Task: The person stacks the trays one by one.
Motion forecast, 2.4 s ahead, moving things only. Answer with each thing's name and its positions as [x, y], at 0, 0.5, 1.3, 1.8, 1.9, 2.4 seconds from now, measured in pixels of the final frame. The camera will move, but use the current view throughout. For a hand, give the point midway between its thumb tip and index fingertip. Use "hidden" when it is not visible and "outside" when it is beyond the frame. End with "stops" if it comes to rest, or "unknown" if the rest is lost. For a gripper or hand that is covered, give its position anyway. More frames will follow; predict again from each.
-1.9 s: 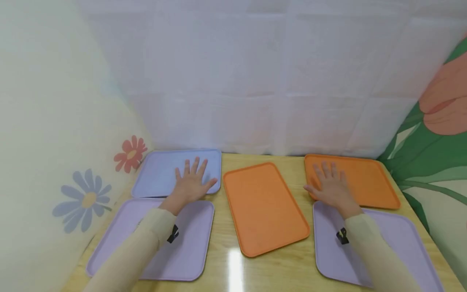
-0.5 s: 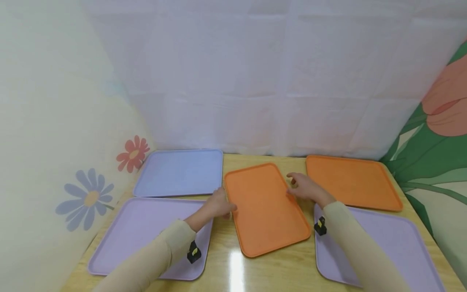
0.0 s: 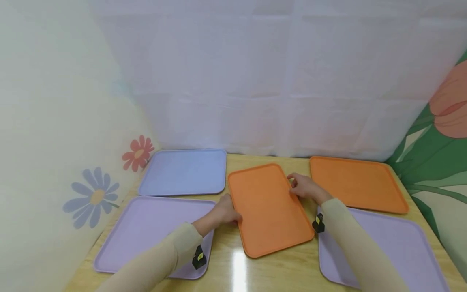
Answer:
left hand: [223, 211] [222, 208] [223, 198] stops
right hand: [273, 184] [276, 186] [282, 191] [290, 185] [294, 184] unknown

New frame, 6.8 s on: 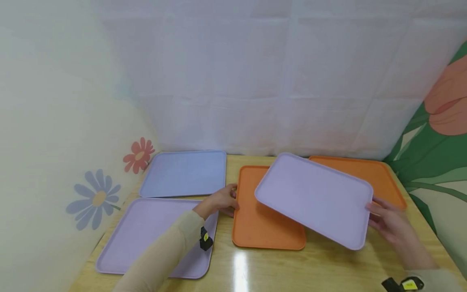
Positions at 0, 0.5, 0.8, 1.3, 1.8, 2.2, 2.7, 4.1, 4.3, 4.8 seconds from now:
lavender tray: [315, 199] [298, 185] [289, 178] [272, 178] [268, 178] [265, 178] [266, 188] [269, 200] stops
left hand: [224, 196] [221, 189] [224, 184] [222, 181] [221, 181] [216, 178] [215, 180] [221, 184] stops
right hand: [349, 199] [329, 190] [316, 187] [297, 189] [290, 193] [288, 193] [290, 187] [285, 188] stops

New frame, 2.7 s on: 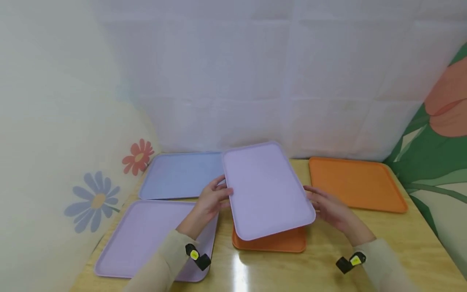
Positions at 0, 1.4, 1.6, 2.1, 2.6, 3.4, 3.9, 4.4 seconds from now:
lavender tray: [266, 190] [269, 202] [269, 201] [269, 202] [270, 203] [269, 204] stops
left hand: [215, 182] [222, 185] [222, 185] [224, 187] [224, 189] [225, 190] [224, 192] [224, 194]
right hand: [290, 189] [285, 189] [285, 189] [283, 191] [283, 193] [282, 194] stops

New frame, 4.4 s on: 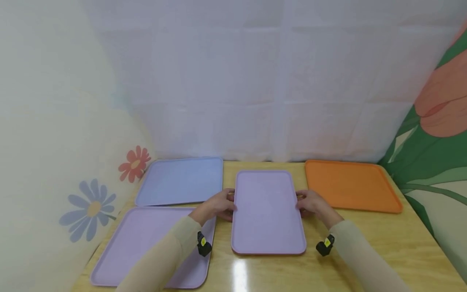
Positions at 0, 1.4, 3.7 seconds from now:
lavender tray: [267, 211] [259, 220] [259, 220]
right hand: [279, 200] [348, 182] [372, 198]

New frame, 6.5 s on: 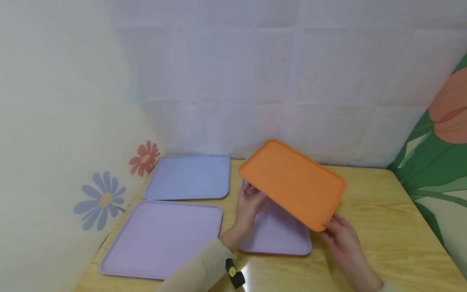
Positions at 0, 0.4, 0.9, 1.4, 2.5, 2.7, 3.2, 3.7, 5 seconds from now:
orange tray: [293, 182] [284, 183] [278, 182] [275, 197] [274, 208] [273, 206] [274, 204] [274, 207] [273, 209]
left hand: [243, 187] [240, 187] [229, 181] [224, 183] [226, 185] [226, 185] [228, 186] [227, 191] [221, 192]
right hand: [311, 214] [299, 215] [293, 211] [299, 201] [289, 195] [288, 194] [286, 192] [285, 195] [285, 201]

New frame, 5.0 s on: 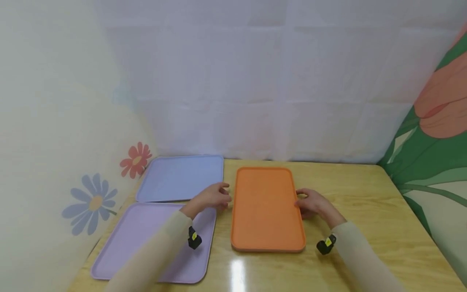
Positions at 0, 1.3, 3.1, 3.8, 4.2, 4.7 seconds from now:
lavender tray: [153, 238] [153, 238] hidden [179, 215] [195, 201] [214, 190]
left hand: [215, 192] [132, 203] unknown
right hand: [279, 199] [278, 199] [279, 198] [289, 198] [283, 197] [273, 197]

